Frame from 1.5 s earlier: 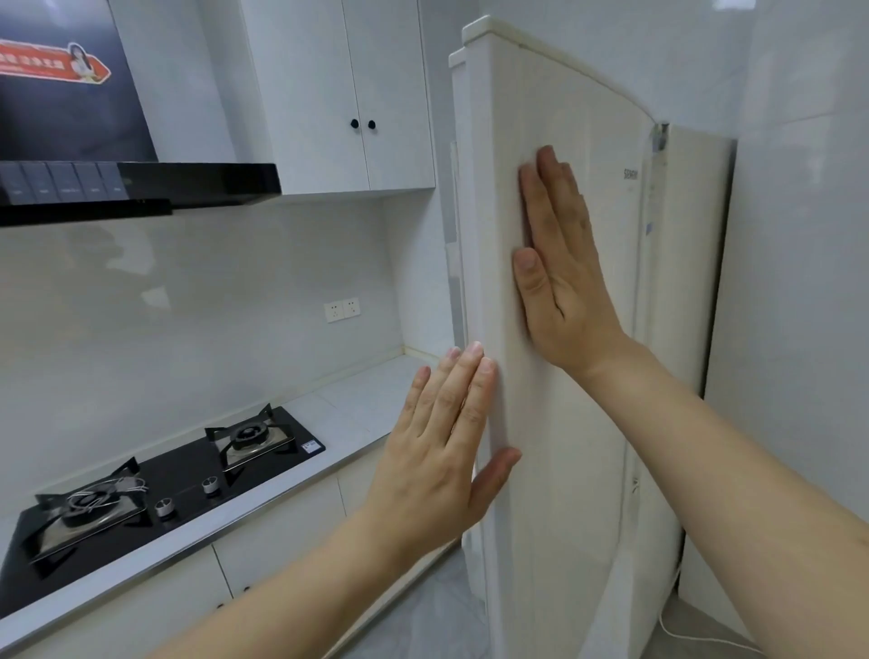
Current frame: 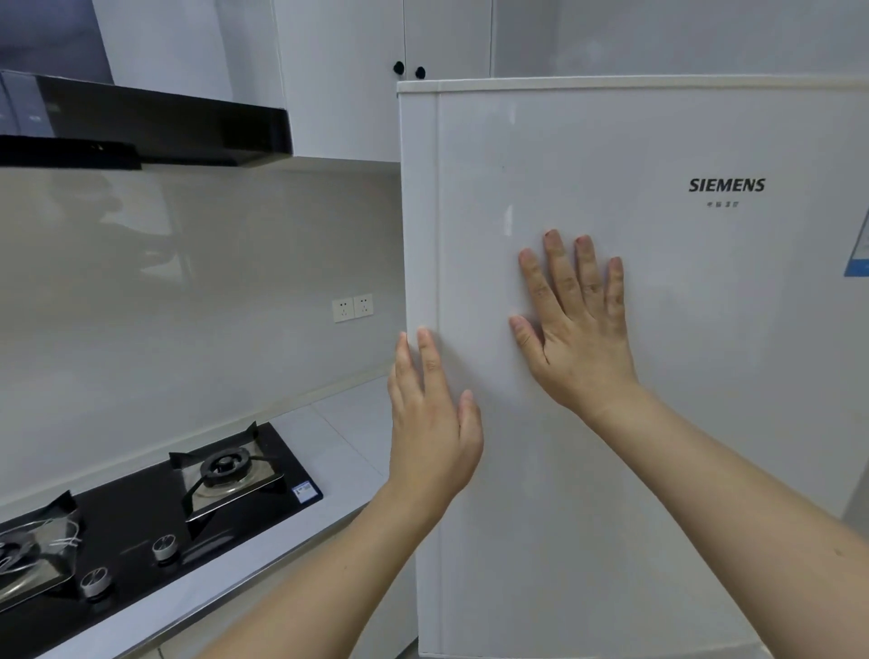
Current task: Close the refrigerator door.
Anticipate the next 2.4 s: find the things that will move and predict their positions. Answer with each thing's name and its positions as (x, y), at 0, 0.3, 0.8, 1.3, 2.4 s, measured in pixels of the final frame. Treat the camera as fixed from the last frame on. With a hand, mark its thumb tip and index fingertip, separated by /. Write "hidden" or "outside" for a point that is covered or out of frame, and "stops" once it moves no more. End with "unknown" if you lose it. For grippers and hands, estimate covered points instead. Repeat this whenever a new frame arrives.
white Siemens refrigerator door: (649, 370) (619, 352) (605, 329) (600, 317) (613, 306)
left hand: (464, 387)/(420, 326) (459, 348)/(424, 301) (482, 310)/(447, 277) (503, 289)/(476, 262) (527, 276)/(512, 261)
right hand: (520, 310)/(534, 246) (528, 303)/(530, 249) (532, 291)/(532, 246) (543, 278)/(542, 238) (562, 270)/(562, 235)

